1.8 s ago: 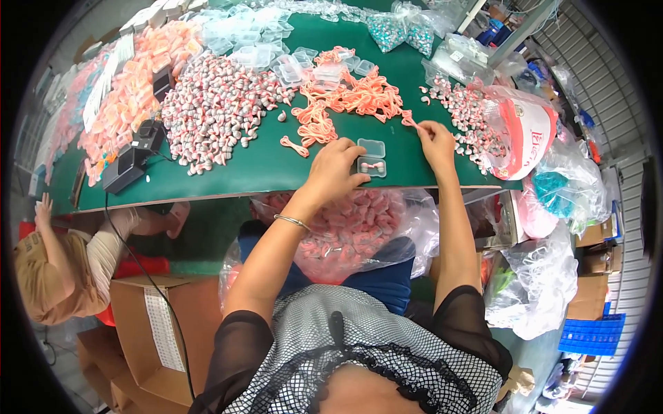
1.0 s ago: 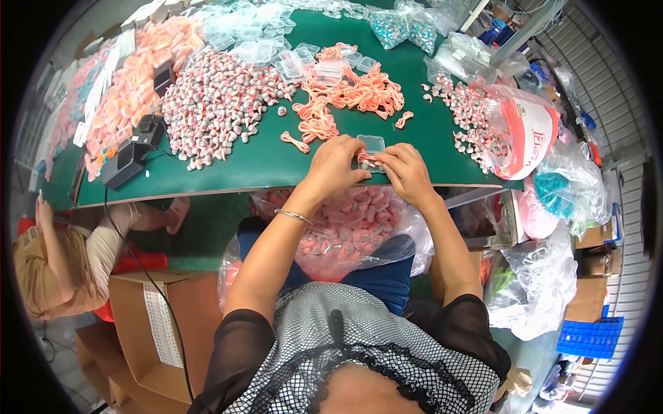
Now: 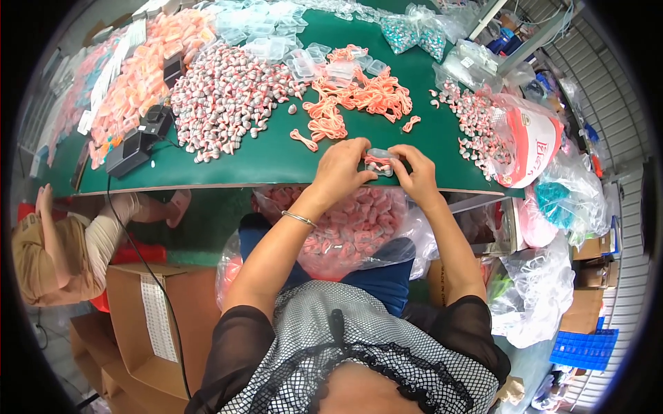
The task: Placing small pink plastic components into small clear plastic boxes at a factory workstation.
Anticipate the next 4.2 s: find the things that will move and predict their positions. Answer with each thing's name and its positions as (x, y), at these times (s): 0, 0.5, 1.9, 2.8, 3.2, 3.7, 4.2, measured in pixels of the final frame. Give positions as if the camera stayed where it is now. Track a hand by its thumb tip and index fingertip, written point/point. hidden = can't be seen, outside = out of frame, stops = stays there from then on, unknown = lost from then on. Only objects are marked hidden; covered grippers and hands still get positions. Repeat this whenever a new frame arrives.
clear plastic box: hidden hidden (354, 78) (352, 89) (377, 150) (377, 158) (377, 158)
pink and gray earplug: (292, 109) (292, 109) (292, 109) hidden hidden (282, 152) hidden
left hand: (372, 176)/(366, 149) (368, 170)/(363, 164) (358, 224)/(353, 222) (294, 111)/(291, 108) (287, 149)/(285, 144) (278, 152)/(275, 148) (335, 167)/(332, 160)
right hand: (390, 160)/(393, 151) (387, 171)/(390, 162) (353, 94)/(355, 73) (351, 107)/(355, 76) (383, 162)/(382, 145) (437, 151)/(438, 146) (455, 147)/(457, 142)

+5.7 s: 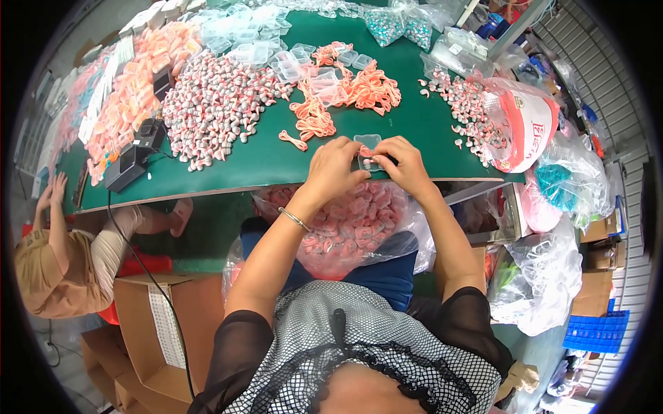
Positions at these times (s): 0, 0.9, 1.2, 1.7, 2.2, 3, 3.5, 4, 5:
left hand: (365, 177)/(361, 152) (366, 176)/(363, 151) (366, 175)/(363, 150) (365, 175)/(367, 144) (366, 174)/(366, 143) (365, 174)/(366, 144) (366, 169)/(363, 148) (358, 155)/(352, 150) (368, 170)/(366, 142)
right hand: (376, 158)/(377, 152) (381, 160)/(381, 157) (382, 140)/(379, 130) (390, 158)/(388, 148) (387, 174)/(386, 157) (396, 161)/(395, 140) (380, 167)/(382, 148) (378, 169)/(381, 140) (377, 168)/(382, 141)

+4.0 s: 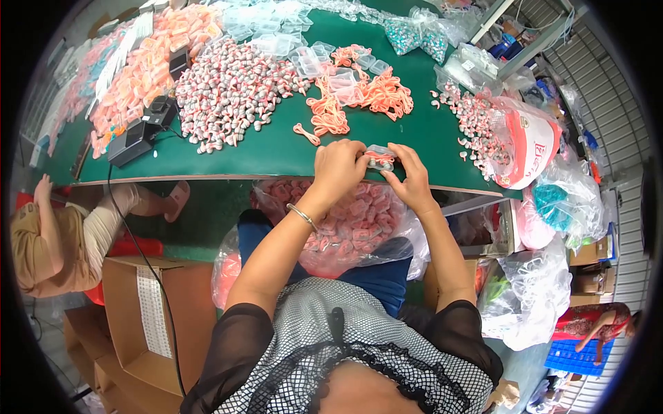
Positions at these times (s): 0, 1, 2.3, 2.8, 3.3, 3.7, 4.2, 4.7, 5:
left hand: (367, 157)/(361, 151) (375, 172)/(377, 145) (374, 175)/(378, 145) (375, 176)/(379, 146) (375, 174)/(379, 146) (374, 172)/(375, 143) (366, 171)/(363, 159) (366, 166)/(371, 150) (368, 166)/(367, 156)
right hand: (385, 172)/(391, 145) (384, 171)/(392, 145) (399, 173)/(400, 156) (389, 183)/(394, 160) (388, 186)/(395, 159) (385, 172)/(391, 145) (383, 173)/(388, 153) (381, 172)/(383, 157) (377, 167)/(378, 156)

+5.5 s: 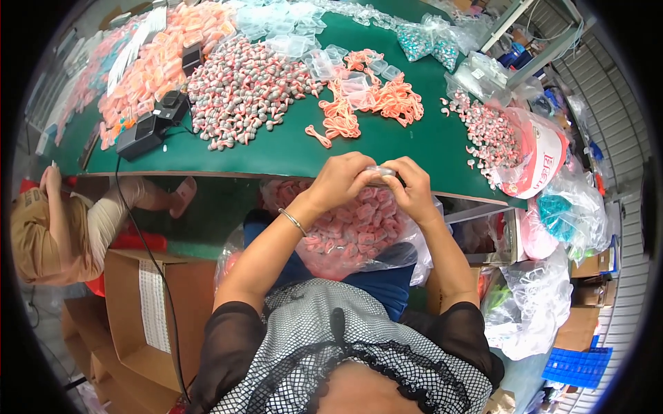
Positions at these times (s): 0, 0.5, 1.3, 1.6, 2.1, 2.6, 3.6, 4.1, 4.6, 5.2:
clear plastic box: (380, 172) (366, 179) hidden hidden hidden hidden hidden hidden hidden hidden
pink cord bundle: hidden hidden hidden hidden hidden hidden (401, 122) (383, 160) (383, 165) (387, 164)
pink and gray earplug: hidden hidden hidden hidden hidden (414, 138) (391, 172) hidden hidden hidden
left hand: (375, 174)/(373, 166) (363, 185)/(359, 171) (357, 220)/(359, 215) (280, 125)/(279, 114) (290, 132)/(292, 124) (358, 155)/(360, 150) (380, 180)/(380, 157) stops
right hand: (383, 176)/(385, 167) (385, 158)/(384, 140) (393, 167)/(394, 161) (403, 174)/(404, 166) (446, 123)/(446, 117) (418, 137)/(417, 132) (404, 126)/(406, 122) (393, 166)/(395, 161) (392, 188)/(392, 163) (393, 157)/(395, 141)

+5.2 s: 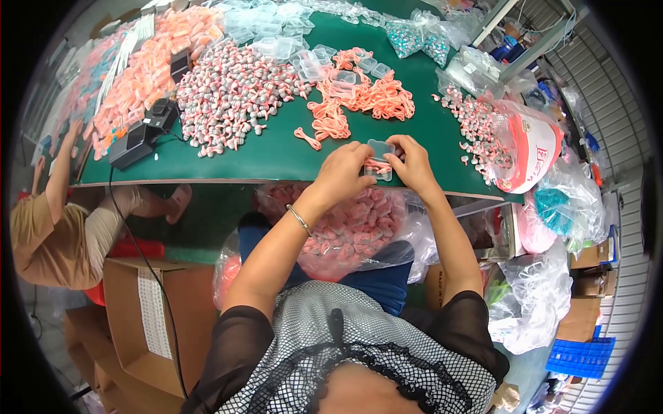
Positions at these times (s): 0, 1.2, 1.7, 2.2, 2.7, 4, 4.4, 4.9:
clear plastic box: (380, 159) (376, 167) (379, 173) (355, 174) (361, 216) hidden hidden hidden
clear plastic box: hidden (343, 80) (343, 80) (343, 80) (345, 81) (378, 160) stops
pink and gray earplug: hidden hidden hidden hidden hidden (268, 132) (373, 168) (371, 170)
pink and gray earplug: hidden hidden hidden hidden hidden hidden (395, 159) (378, 168)
left hand: (371, 182)/(370, 155) (370, 173)/(364, 169) (367, 183)/(379, 159) (352, 183)/(348, 173) (358, 224)/(358, 216) (267, 135)/(263, 131) (371, 168)/(369, 163) (369, 173)/(368, 163)
right hand: (385, 156)/(386, 140) (386, 179)/(387, 172) (380, 185)/(384, 173) (361, 176)/(359, 168) (350, 92)/(348, 86) (434, 100)/(433, 98) (396, 160)/(396, 155) (382, 166)/(382, 163)

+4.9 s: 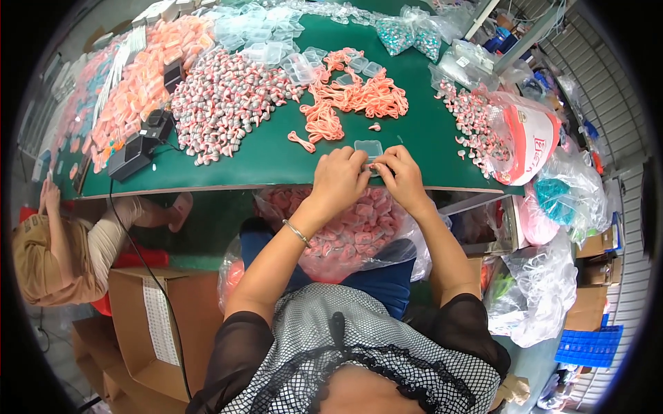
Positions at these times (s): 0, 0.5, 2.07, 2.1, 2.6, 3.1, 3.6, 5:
clear plastic box: (369, 156) (366, 161) (368, 161) (368, 161) (364, 168) stops
pink cord bundle: hidden (391, 111) (368, 166) stops
left hand: (365, 173)/(363, 163) (364, 182)/(362, 160) (361, 182)/(357, 157) (362, 183)/(357, 156) (356, 176)/(352, 157) (358, 173)/(352, 172) (356, 174)/(351, 170) (357, 174)/(351, 159)
right hand: (378, 166)/(378, 162) (392, 116)/(392, 109) (377, 154)/(377, 144) (377, 155)/(378, 146) (377, 174)/(380, 168) stops

